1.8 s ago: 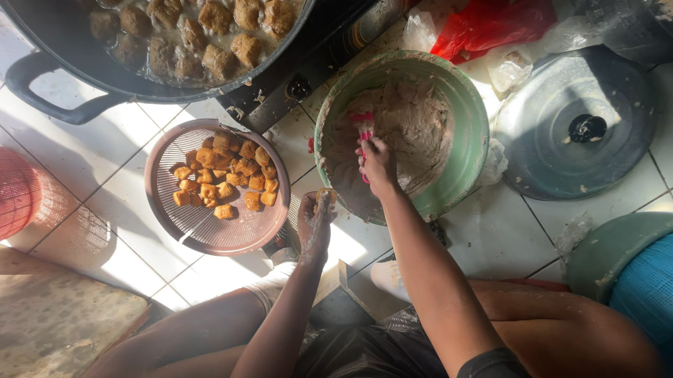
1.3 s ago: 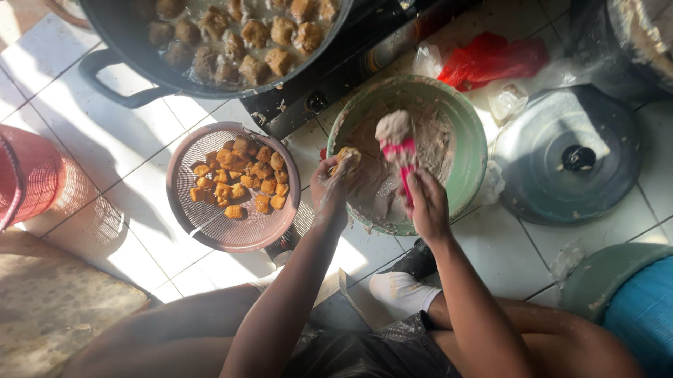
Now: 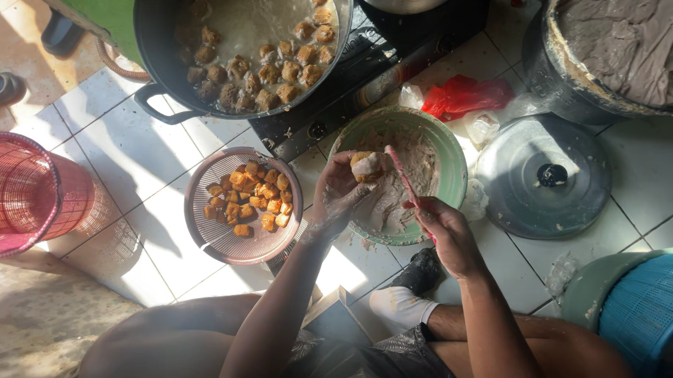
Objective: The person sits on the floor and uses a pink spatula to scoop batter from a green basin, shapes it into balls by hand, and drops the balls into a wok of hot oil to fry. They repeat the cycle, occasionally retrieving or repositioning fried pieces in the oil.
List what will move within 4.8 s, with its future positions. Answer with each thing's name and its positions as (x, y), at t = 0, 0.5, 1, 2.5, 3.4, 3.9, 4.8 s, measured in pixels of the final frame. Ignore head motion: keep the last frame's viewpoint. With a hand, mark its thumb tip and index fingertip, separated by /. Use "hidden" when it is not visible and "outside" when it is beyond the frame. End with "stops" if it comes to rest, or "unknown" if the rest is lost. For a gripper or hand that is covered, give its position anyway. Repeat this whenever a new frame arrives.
pink spatula: (408, 189) (415, 176) (404, 181) (403, 197) (397, 208) (393, 218) (397, 210)
fried tofu piece: (366, 166) (366, 163) (366, 159) (347, 165) (347, 177) (352, 185) (319, 120)
left hand: (371, 186)/(361, 157) (373, 183)/(361, 154) (368, 176)/(353, 150) (349, 182)/(337, 159) (356, 195)/(336, 170) (360, 199)/(348, 179) (323, 137)/(310, 113)
right hand: (420, 210)/(405, 209) (438, 198)/(441, 182) (422, 211)/(406, 209) (420, 217)/(395, 224) (427, 223)/(421, 200) (402, 235)/(382, 227) (400, 228)/(387, 218)

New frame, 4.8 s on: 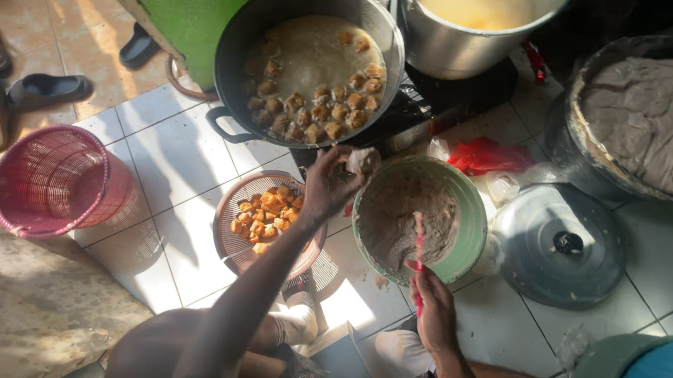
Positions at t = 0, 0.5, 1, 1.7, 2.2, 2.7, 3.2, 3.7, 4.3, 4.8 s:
pink spatula: (419, 255) (470, 288) (447, 265) (444, 249) (442, 250) (437, 237) (427, 241) (432, 244) (425, 257) (445, 248)
fried tofu piece: (362, 162) (316, 106) hidden hidden hidden hidden hidden hidden hidden hidden
fried tofu piece: hidden hidden hidden (287, 269) (288, 272) (295, 262) (330, 238) (399, 263) (398, 235) (408, 234)
left hand: (363, 177)/(355, 154) (324, 111)/(319, 89) (275, 188)/(262, 176) (294, 273)/(279, 266) (289, 268)/(279, 266) (293, 259)/(293, 260) (334, 234)/(324, 231) (394, 258)/(396, 261) (401, 241)/(398, 227) (400, 251)/(406, 223)
right hand: (420, 273)/(408, 262) (463, 299)/(454, 288) (448, 272)/(443, 271) (442, 252)/(439, 249) (441, 257)/(438, 254) (437, 249)/(434, 245) (418, 252)/(421, 257) (415, 264)/(420, 261) (430, 266)/(425, 260) (450, 262)/(449, 251)

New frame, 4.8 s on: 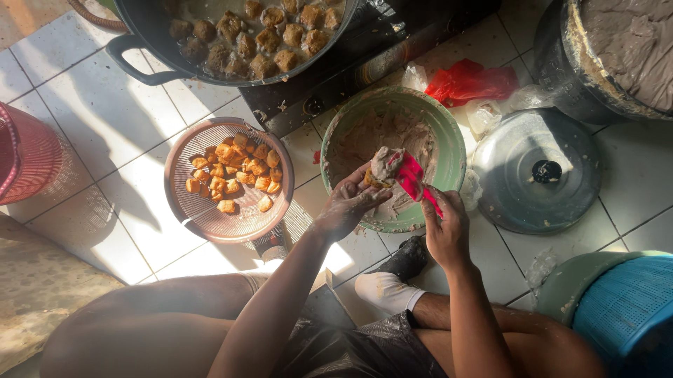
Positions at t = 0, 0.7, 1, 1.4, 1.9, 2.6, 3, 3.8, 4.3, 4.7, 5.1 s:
pink spatula: (420, 187) (409, 192) (425, 190) (431, 189) (410, 194) (434, 180) (444, 172) (411, 193) (418, 194) (416, 205) (421, 219)
fried tofu piece: (380, 174) (376, 157) (383, 162) (382, 164) (384, 151) (384, 145) (382, 150) (384, 161) (359, 146) (267, 44) (266, 13)
left hand: (372, 194)/(378, 162) (384, 175)/(375, 147) (388, 176)/(380, 142) (389, 184)/(380, 153) (386, 169)/(375, 138) (385, 165)/(377, 131) (380, 168)/(377, 133) (381, 176)/(375, 143) (369, 165)/(357, 135) (283, 55)/(264, 32) (280, 23)/outside
right hand: (425, 201)/(425, 189) (417, 213)/(401, 209) (442, 207)/(445, 188) (442, 211)/(445, 196) (419, 208)/(394, 208) (447, 211)/(434, 197) (453, 196)/(455, 175) (424, 216)/(401, 212) (424, 216)/(424, 204) (423, 230)/(419, 221) (418, 234)/(416, 221)

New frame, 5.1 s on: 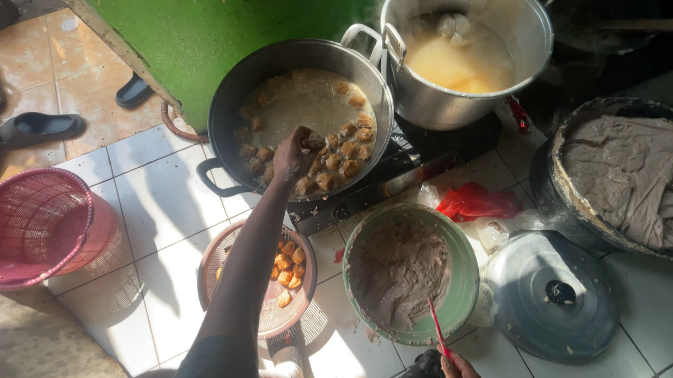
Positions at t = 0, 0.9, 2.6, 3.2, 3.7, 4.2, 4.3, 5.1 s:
pink spatula: (437, 330) (431, 317) (425, 300) (430, 320) (438, 328) (455, 329) (451, 330) (445, 318)
fried tofu piece: hidden hidden (297, 279) (388, 296) (412, 307) (417, 309) (414, 307) (413, 289)
left hand: (322, 150)/(310, 134) (281, 318)/(278, 321) (302, 284)/(300, 278) (388, 297)/(387, 296) (417, 322)/(411, 299) (410, 331)/(415, 294) (411, 326)/(413, 291) (423, 305)/(414, 271)
right hand: (435, 346)/(432, 331) (430, 327)/(427, 325) (416, 317)/(421, 316) (431, 340)/(429, 344) (445, 345)/(441, 330) (460, 348)/(465, 331) (460, 349)/(464, 332) (455, 346)/(449, 328)

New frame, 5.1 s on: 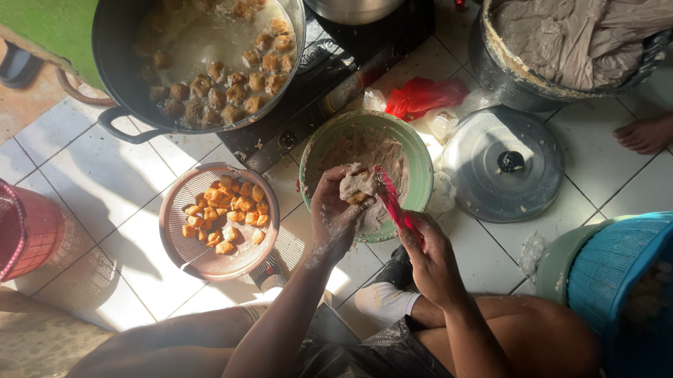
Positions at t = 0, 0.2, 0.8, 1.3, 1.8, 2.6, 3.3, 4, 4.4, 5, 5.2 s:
pink spatula: (396, 208) (417, 205) (379, 220) (367, 207) (415, 215) (429, 215) (382, 204) (378, 182) (371, 205) (391, 207) (398, 208)
fried tofu piece: (357, 188) (351, 178) (354, 183) (341, 166) (301, 150) hidden hidden hidden hidden hidden hidden
fried tofu piece: hidden hidden hidden hidden hidden hidden hidden (222, 264) (322, 212) (343, 195) (366, 189)
left hand: (368, 199)/(355, 171) (361, 191)/(339, 154) (365, 197)/(332, 150) (358, 183)/(322, 139) (311, 161)/(288, 117) (209, 115)/(178, 93) (249, 261)/(228, 249) (235, 268)/(224, 261) (322, 214)/(319, 208) (348, 190)/(350, 190) (365, 199)/(362, 185)
right hand: (408, 229)/(402, 216) (420, 225)/(424, 212) (386, 235)/(370, 225) (373, 228)/(363, 214) (413, 232)/(405, 221) (427, 231)/(424, 227) (382, 201)/(379, 199) (379, 192)/(377, 188) (360, 228)/(371, 216) (399, 223)/(393, 228) (407, 226)/(399, 227)

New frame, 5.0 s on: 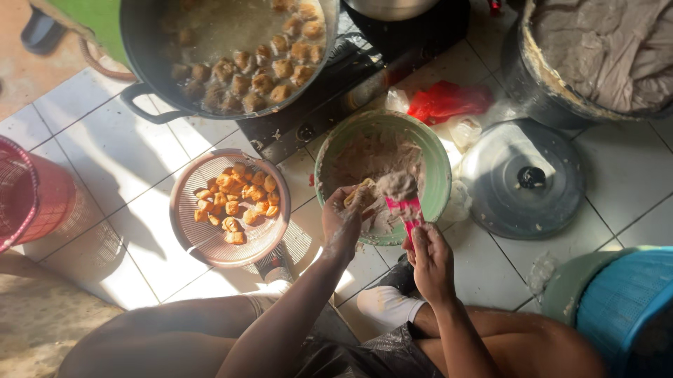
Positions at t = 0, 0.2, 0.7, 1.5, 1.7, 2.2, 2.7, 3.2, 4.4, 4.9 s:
pink spatula: (408, 213) (416, 214) (435, 215) (425, 212) (405, 217) (398, 211) (387, 220) (415, 198) (448, 252) (459, 251)
fried tofu piece: (360, 195) (385, 192) (397, 202) (369, 191) (371, 191) (360, 173) (358, 174) (356, 178) (261, 70) hidden
left hand: (365, 191)/(367, 191) (383, 202)/(380, 187) (390, 224)/(394, 182) (378, 206)/(361, 172) (385, 210)/(364, 175) (373, 193)/(355, 155) (371, 191)/(356, 155) (365, 195)/(354, 158) (273, 83)/(261, 46) (239, 74)/(209, 30)
right hand: (414, 230)/(408, 235) (422, 234)/(414, 234) (446, 235)/(444, 223) (444, 232)/(444, 216) (416, 240)/(408, 227) (406, 241)/(396, 228) (400, 241)/(394, 229) (429, 224)/(429, 210) (452, 263)/(444, 258) (458, 263)/(446, 259)

